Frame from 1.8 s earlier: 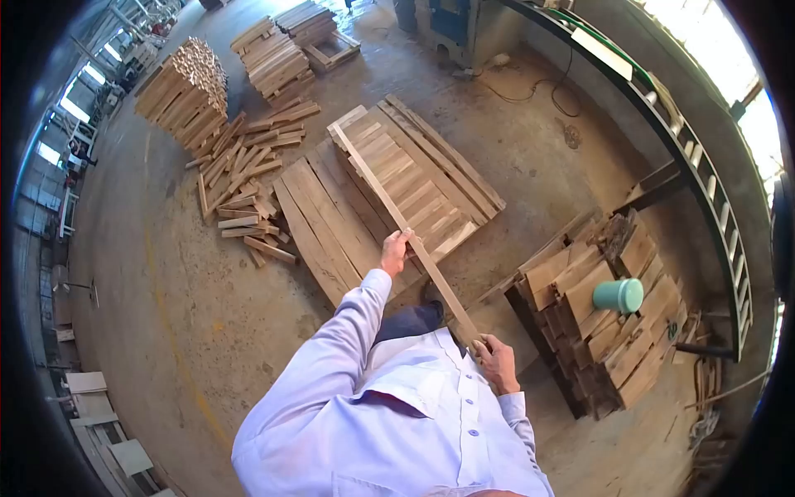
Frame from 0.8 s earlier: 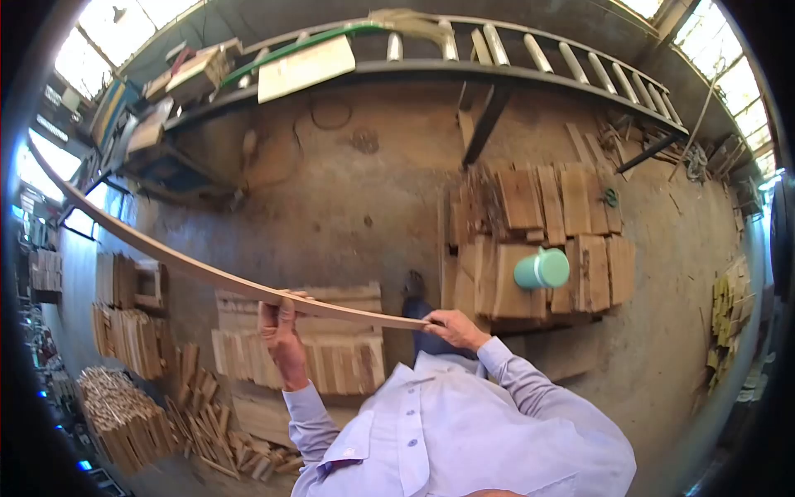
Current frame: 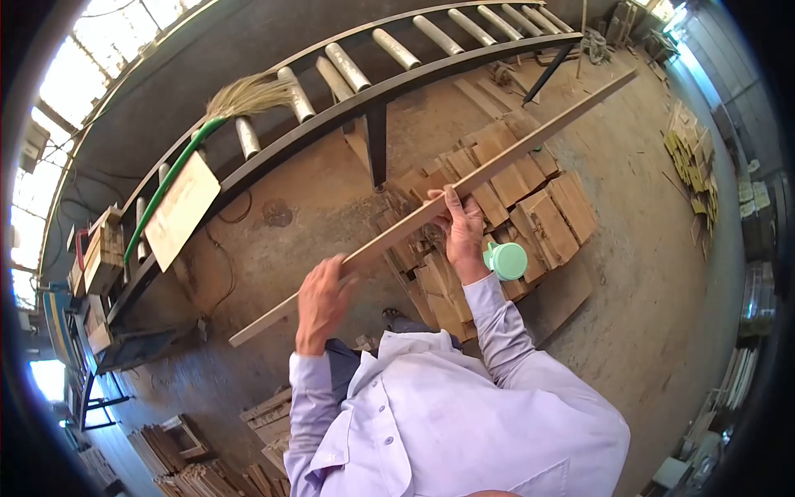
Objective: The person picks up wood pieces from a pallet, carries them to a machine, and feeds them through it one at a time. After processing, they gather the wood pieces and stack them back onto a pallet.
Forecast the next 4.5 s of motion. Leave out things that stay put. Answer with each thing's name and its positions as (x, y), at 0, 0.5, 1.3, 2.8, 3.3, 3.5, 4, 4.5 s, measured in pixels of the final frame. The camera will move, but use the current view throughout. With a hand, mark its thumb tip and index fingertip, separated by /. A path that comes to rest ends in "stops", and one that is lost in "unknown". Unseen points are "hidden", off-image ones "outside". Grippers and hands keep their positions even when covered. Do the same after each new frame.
long thin wooden strip: (453, 196) (367, 228) hidden hidden hidden hidden hidden hidden
short pale wood block: hidden hidden hidden hidden hidden hidden (102, 340) (146, 410)
short reddish wood block: hidden hidden hidden hidden hidden hidden (101, 332) (139, 377)
short tan wood block: hidden hidden hidden hidden hidden hidden (100, 324) (136, 372)
short tan wood block: hidden hidden hidden hidden hidden hidden (98, 318) (132, 367)
short light wood block: hidden hidden (99, 272) (96, 273) (96, 281) (90, 289) (94, 312) (127, 382)
left hand: (352, 285)/(343, 263) (301, 301)/(290, 296) (208, 319)/(209, 325) (90, 286)/(106, 282) (89, 288)/(104, 288) (85, 293)/(100, 299) (94, 334)/(99, 348) (136, 400)/(144, 415)
right hand: (451, 191)/(443, 191) (439, 218)/(436, 199) (293, 231)/(303, 231) (100, 249)/(113, 251) (98, 264)/(110, 266) (85, 276)/(102, 277) (95, 301)/(103, 316) (120, 359)/(129, 372)

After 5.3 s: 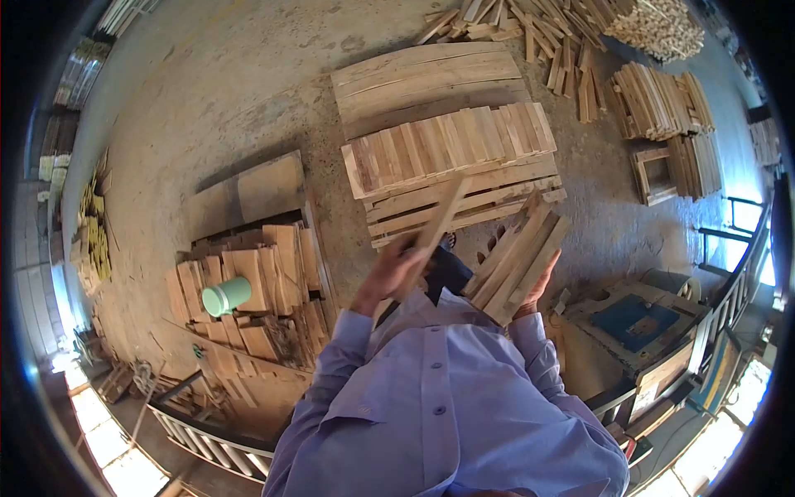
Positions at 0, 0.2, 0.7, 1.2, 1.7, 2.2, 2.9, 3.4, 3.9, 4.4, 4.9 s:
short pale wood block: (431, 236) (375, 213) (422, 195) (501, 184) (503, 170) (503, 168) (502, 169) (504, 171) (488, 171) (386, 141) (374, 141)
short reddish wood block: (494, 255) (489, 237) (464, 254) (489, 220) (510, 217) (504, 212) (509, 214) (504, 215) (500, 211) (463, 197) (440, 201)
short tan wood block: (509, 257) (506, 235) (468, 256) (499, 220) (522, 220) (514, 215) (520, 218) (515, 219) (509, 212) (472, 194) (447, 197)
short tan wood block: (519, 265) (516, 243) (471, 265) (501, 227) (522, 226) (515, 221) (520, 224) (516, 225) (511, 218) (477, 199) (452, 201)
short light wood block: (532, 270) (527, 251) (477, 272) (506, 233) (527, 232) (521, 227) (525, 230) (521, 230) (516, 223) (482, 202) (458, 204)
left hand: (426, 253)/(425, 237) (378, 229)/(376, 221) (410, 207)/(405, 200) (490, 189)/(487, 182) (497, 176)/(495, 169) (497, 173)/(495, 165) (497, 176)/(493, 169) (497, 175)/(493, 167) (480, 177)/(474, 169) (377, 153)/(371, 141) (360, 150)/(359, 138)
right hand: (556, 252)/(522, 227) (549, 240)/(523, 218) (507, 276)/(496, 253) (520, 237)/(510, 224) (537, 241)/(530, 228) (531, 234)/(521, 224) (535, 239)/(527, 228) (532, 239)/(523, 229) (530, 227)/(523, 218) (498, 198)/(488, 194) (472, 194)/(461, 194)

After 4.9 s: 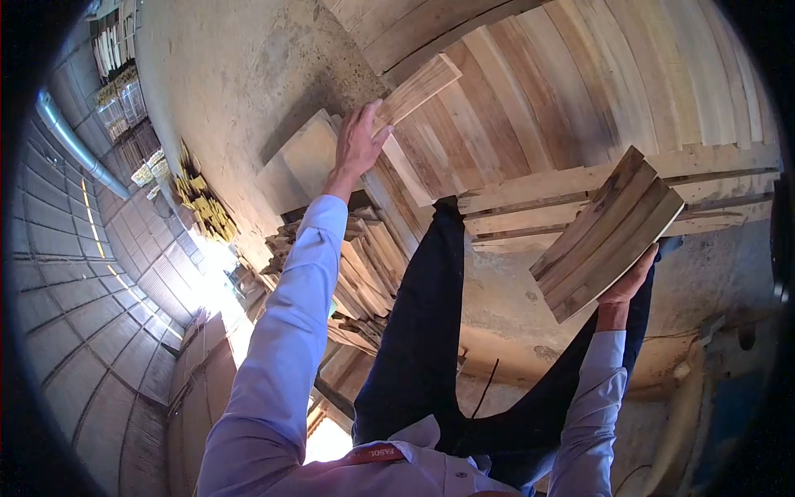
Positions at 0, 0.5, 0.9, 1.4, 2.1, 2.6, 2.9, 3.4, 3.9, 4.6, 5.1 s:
short reddish wood block: (588, 211) (576, 208) (473, 166) (464, 170) (464, 170) (470, 173) (462, 178) stops
short tan wood block: (600, 227) (585, 238) (596, 227) (600, 223) (608, 225) (612, 228) (623, 226) (588, 33) (551, 28) (572, 41) (572, 41)
short tan wood block: (610, 245) (597, 250) (608, 243) (612, 239) (620, 242) (624, 243) (635, 249) (669, 254) (667, 247) (741, 135) hidden
short light wood block: (620, 256) (611, 259) (622, 257) (626, 254) (632, 255) (635, 257) (641, 264) (671, 267) (671, 256) (700, 260) (712, 255)
left hand: (390, 128)/(377, 100) (571, 248)/(561, 204) (465, 198)/(447, 164) (428, 150)/(402, 116) (439, 167)/(430, 133) (470, 196)/(464, 162) (620, 251)/(610, 223) (576, 66)/(555, 21) (540, 63)/(518, 15) (712, 158)/(696, 112) (683, 34)/outside
right hand: (654, 247)/(631, 218) (637, 255)/(610, 223) (654, 249)/(626, 214) (659, 249)/(633, 214) (660, 250)/(640, 220) (665, 253)/(640, 220) (668, 255)/(643, 218) (691, 261)/(668, 228) (684, 257)/(670, 230) (706, 259)/(694, 238) (715, 263)/(707, 241)

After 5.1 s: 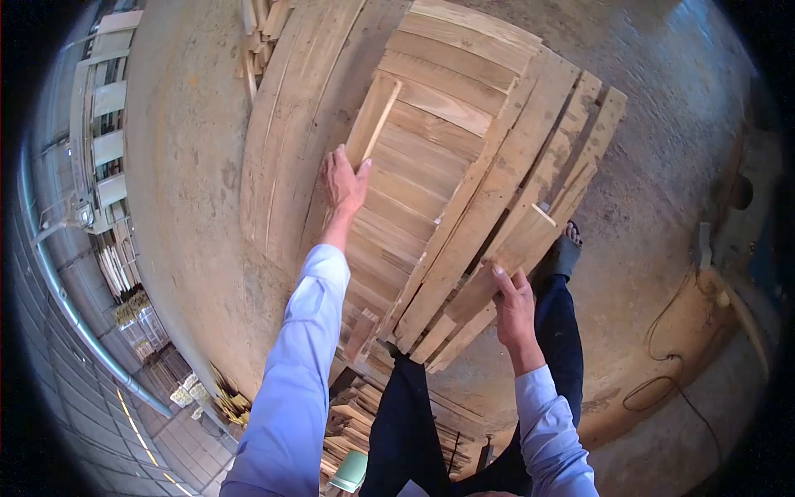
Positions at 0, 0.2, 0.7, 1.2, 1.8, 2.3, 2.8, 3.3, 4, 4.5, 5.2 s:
short light wood block: (503, 262) (503, 260) (466, 91) (425, 12) (420, 23) (399, 55) (402, 47) (406, 39) stops
left hand: (369, 162)/(343, 145) (425, 221)/(400, 195) (457, 145)/(421, 107) (425, 49)/(393, 28) (418, 51)/(391, 38) (412, 65)/(380, 48) (403, 94)/(368, 65) (375, 153)/(342, 130) (494, 441)/(488, 419) outside unknown
right hand: (497, 269)/(494, 258) (497, 265)/(493, 253) (516, 252)/(506, 239) (554, 233)/(532, 226) unknown

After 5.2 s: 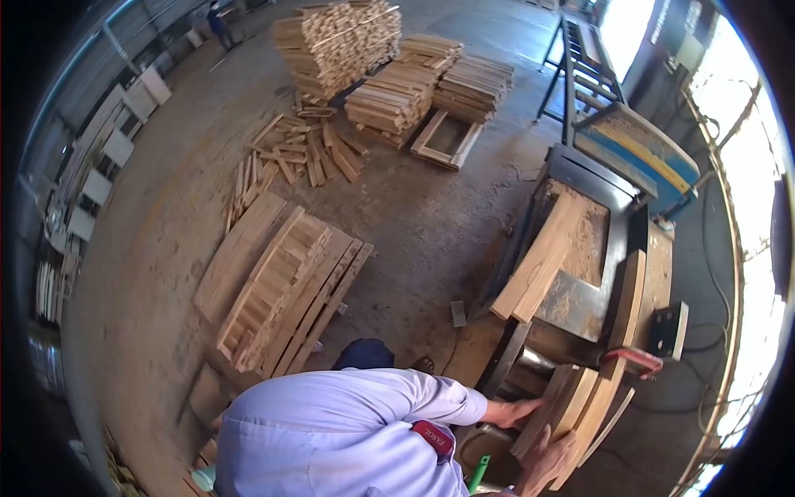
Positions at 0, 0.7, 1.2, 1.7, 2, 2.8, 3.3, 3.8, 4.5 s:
short whitish wood block: hidden hidden (537, 398) (474, 360) (373, 346) (231, 350) (237, 313) (258, 306) (258, 304)
short brown wood block: hidden hidden hidden hidden hidden (275, 310) (281, 300) (308, 311) (289, 296)
short tan wood block: hidden hidden hidden hidden hidden (282, 307) (289, 298) (315, 310) (296, 296)
short brown wood block: hidden hidden hidden hidden hidden (286, 303) (293, 294) (319, 307) (303, 296)
short golden wood block: (566, 416) (569, 405) (567, 416) (514, 388) (401, 365) (269, 295) (279, 284) (310, 301) (294, 285)
left hand: (550, 398)/(550, 414) (532, 404)/(534, 411) (549, 408)/(544, 394) (474, 375)/(469, 360) (358, 357)/(366, 341) (236, 358)/(232, 354) (238, 326)/(232, 317) (261, 313)/(255, 307) (284, 299)/(289, 305)
right hand: (549, 430)/(573, 432) (541, 428)/(565, 428) (563, 417)/(550, 406) (510, 394)/(523, 379) (453, 377)/(459, 341) (288, 282)/(282, 289) (294, 277)/(295, 286) (319, 297)/(321, 305) (314, 291)/(312, 298)

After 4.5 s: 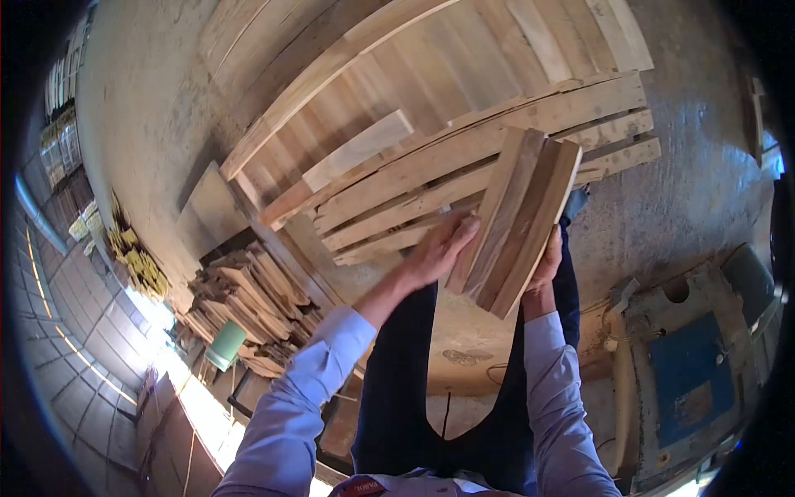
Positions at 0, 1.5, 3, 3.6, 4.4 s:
short brown wood block: (487, 209) (491, 79) hidden (501, 78) (501, 78)
short tan wood block: (507, 215) (549, 188) (608, 43) stops
short brown wood block: (522, 224) (574, 200) (643, 170) (620, 164) (503, 13)
short golden wood block: (539, 229) (584, 211) (642, 182) (625, 179) (579, 168)
left hand: (473, 226)/(469, 217) (466, 111)/(459, 75) (597, 66)/(588, 34) (604, 174)/(585, 172) (485, 43)/(464, 10)
right hand: (554, 227)/(528, 212) (598, 207)/(567, 192) (650, 180)/(624, 159) (633, 181)/(606, 159) (587, 179)/(572, 156)

